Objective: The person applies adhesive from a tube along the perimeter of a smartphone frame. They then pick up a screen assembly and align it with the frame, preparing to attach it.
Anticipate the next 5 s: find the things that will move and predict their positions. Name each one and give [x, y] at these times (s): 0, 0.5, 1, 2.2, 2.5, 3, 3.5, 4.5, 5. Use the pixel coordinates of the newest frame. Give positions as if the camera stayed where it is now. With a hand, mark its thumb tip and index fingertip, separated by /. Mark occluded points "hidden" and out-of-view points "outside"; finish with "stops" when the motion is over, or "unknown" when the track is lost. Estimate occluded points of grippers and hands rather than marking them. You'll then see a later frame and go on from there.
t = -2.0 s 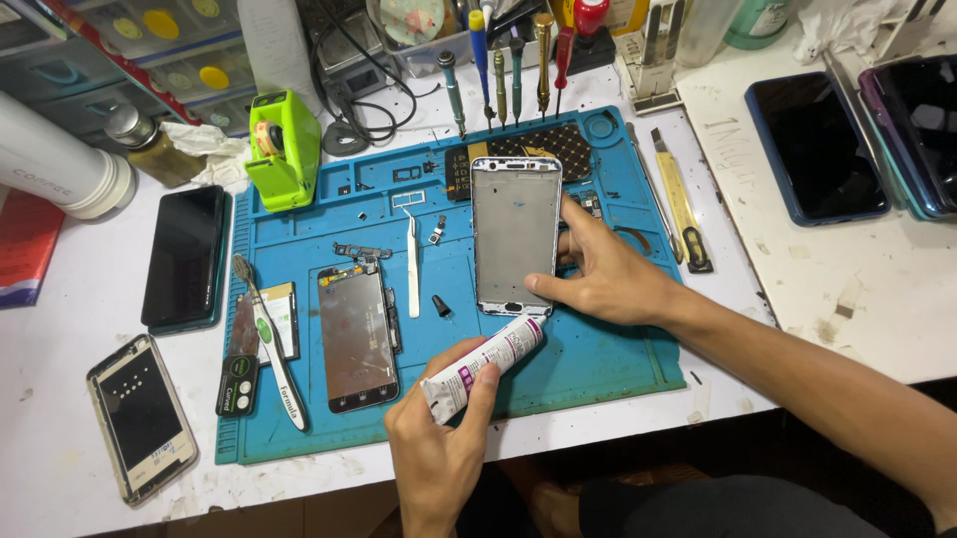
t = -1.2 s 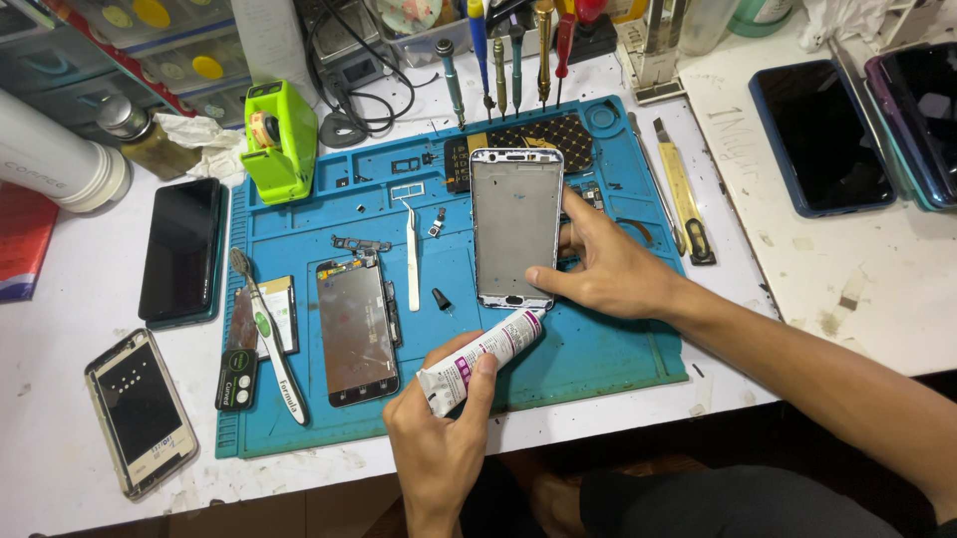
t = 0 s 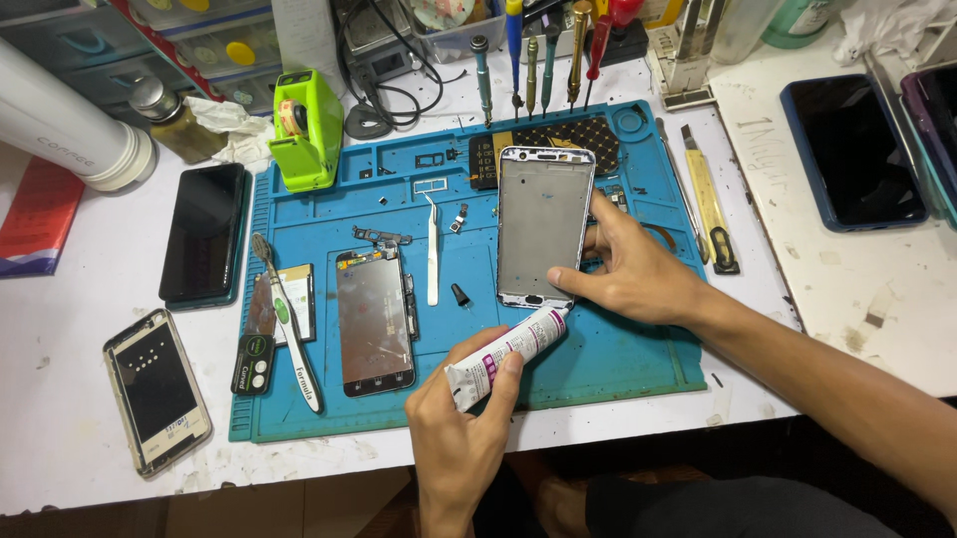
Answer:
white and purple adhesive tube: [507, 356] [512, 352] [514, 347] [499, 352] [500, 350] [492, 343] [478, 342] [468, 339] [465, 337]
left hand: [514, 356]/[508, 337] [516, 358]/[508, 332] [519, 354]/[510, 325] [508, 351]/[500, 333] [503, 347]/[496, 335] [494, 335]/[489, 330] [490, 332]/[479, 328] [472, 326]/[463, 323] [469, 326]/[462, 323]

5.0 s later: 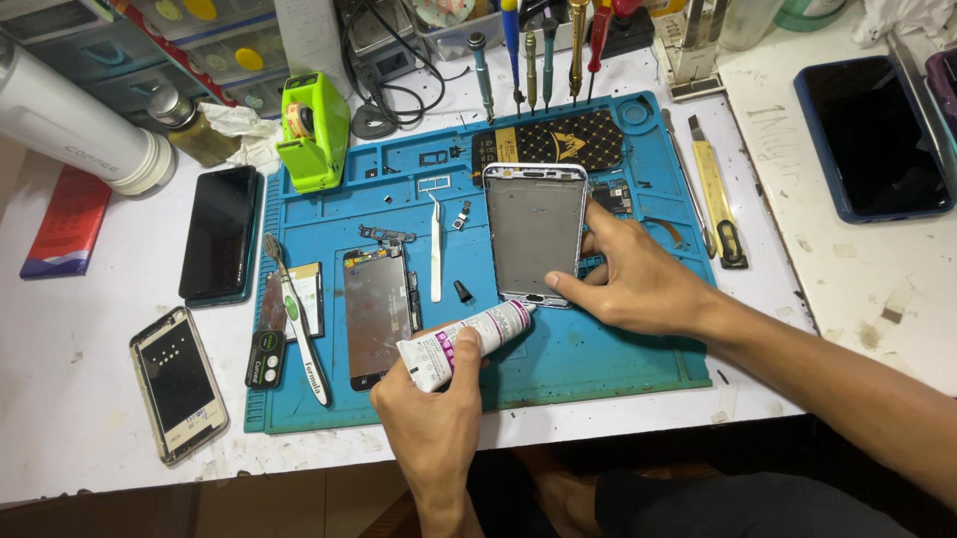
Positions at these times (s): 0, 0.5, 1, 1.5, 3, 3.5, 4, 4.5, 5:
white and purple adhesive tube: [465, 342] [458, 343] [456, 342] [441, 340] [465, 334] [491, 339] [486, 342] [442, 345] [417, 291]
white-edged gray smartphone frame: [535, 235] [536, 236] [535, 235] [534, 234] [538, 227] [546, 229] [553, 219] [563, 201] [571, 183]
left hand: [469, 331]/[463, 328] [467, 332]/[457, 330] [456, 332]/[450, 328] [445, 329]/[434, 327] [469, 323]/[460, 319] [493, 328]/[489, 323] [490, 335]/[490, 328] [445, 357]/[455, 328] [395, 325]/[427, 276]
right hand: [547, 279]/[536, 213] [547, 280]/[539, 220] [544, 280]/[535, 216] [544, 280]/[536, 214] [550, 271]/[541, 204] [552, 261]/[539, 206] [558, 253]/[555, 212] [576, 228]/[564, 178] [583, 213]/[598, 172]

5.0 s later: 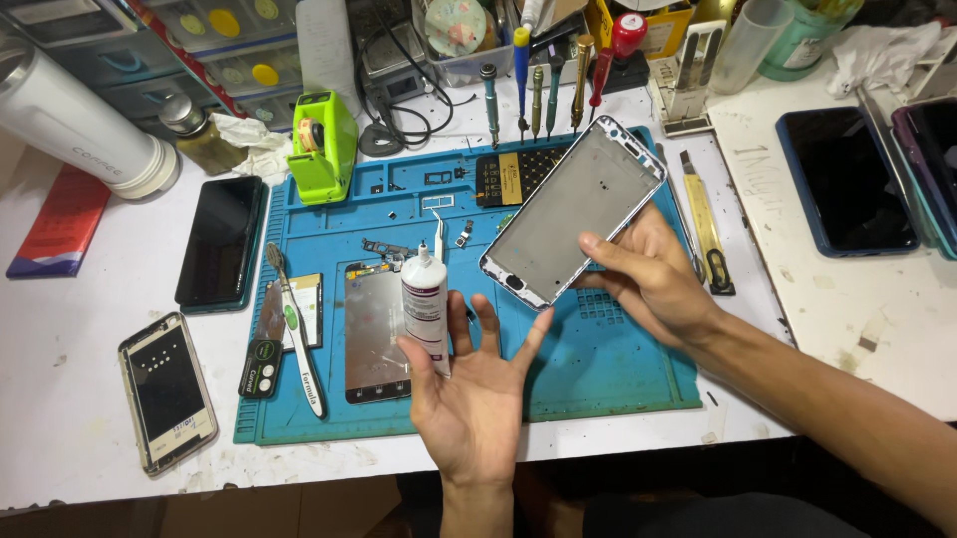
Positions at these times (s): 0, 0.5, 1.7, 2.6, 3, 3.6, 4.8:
white and purple adhesive tube: [425, 311] [366, 301] [462, 345] stops
white-edged gray smartphone frame: [574, 214] [538, 263] [548, 269] stops
left hand: [402, 343]/[435, 297] [330, 349]/[364, 287] [474, 352]/[461, 326] stops
right hand: [585, 242]/[599, 204] [566, 275]/[561, 250] stops

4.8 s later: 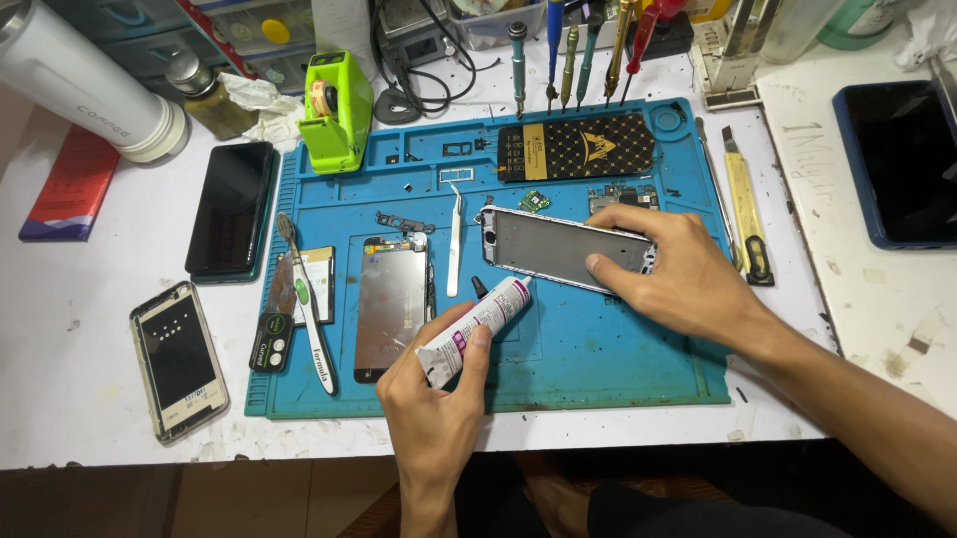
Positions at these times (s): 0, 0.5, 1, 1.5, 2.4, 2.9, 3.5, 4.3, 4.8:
white and purple adhesive tube: [476, 329] [477, 327] [472, 332] [473, 331] [469, 330] [459, 328] stops
left hand: [487, 334]/[472, 310] [487, 334]/[472, 310] [484, 336]/[471, 310] [483, 335]/[469, 312] [480, 335]/[465, 309] [474, 333]/[456, 308] [478, 334]/[458, 309] [468, 330]/[451, 306] [459, 326]/[443, 308]

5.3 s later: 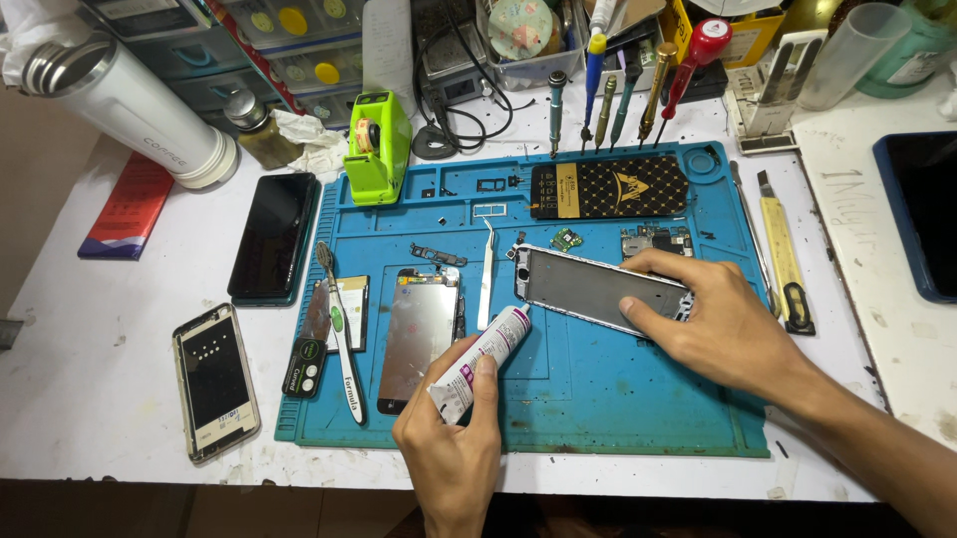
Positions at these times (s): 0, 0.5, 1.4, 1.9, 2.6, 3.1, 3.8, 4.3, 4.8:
white and purple adhesive tube: [481, 362] [486, 364] [520, 381] [547, 384] [543, 384] stops
left hand: [491, 366]/[472, 342] [497, 368]/[479, 342] [529, 385]/[517, 358] [558, 387]/[542, 368] [554, 390]/[537, 367] [552, 389]/[538, 370] [552, 389]/[538, 372] [547, 389]/[533, 367] [544, 390]/[530, 367]

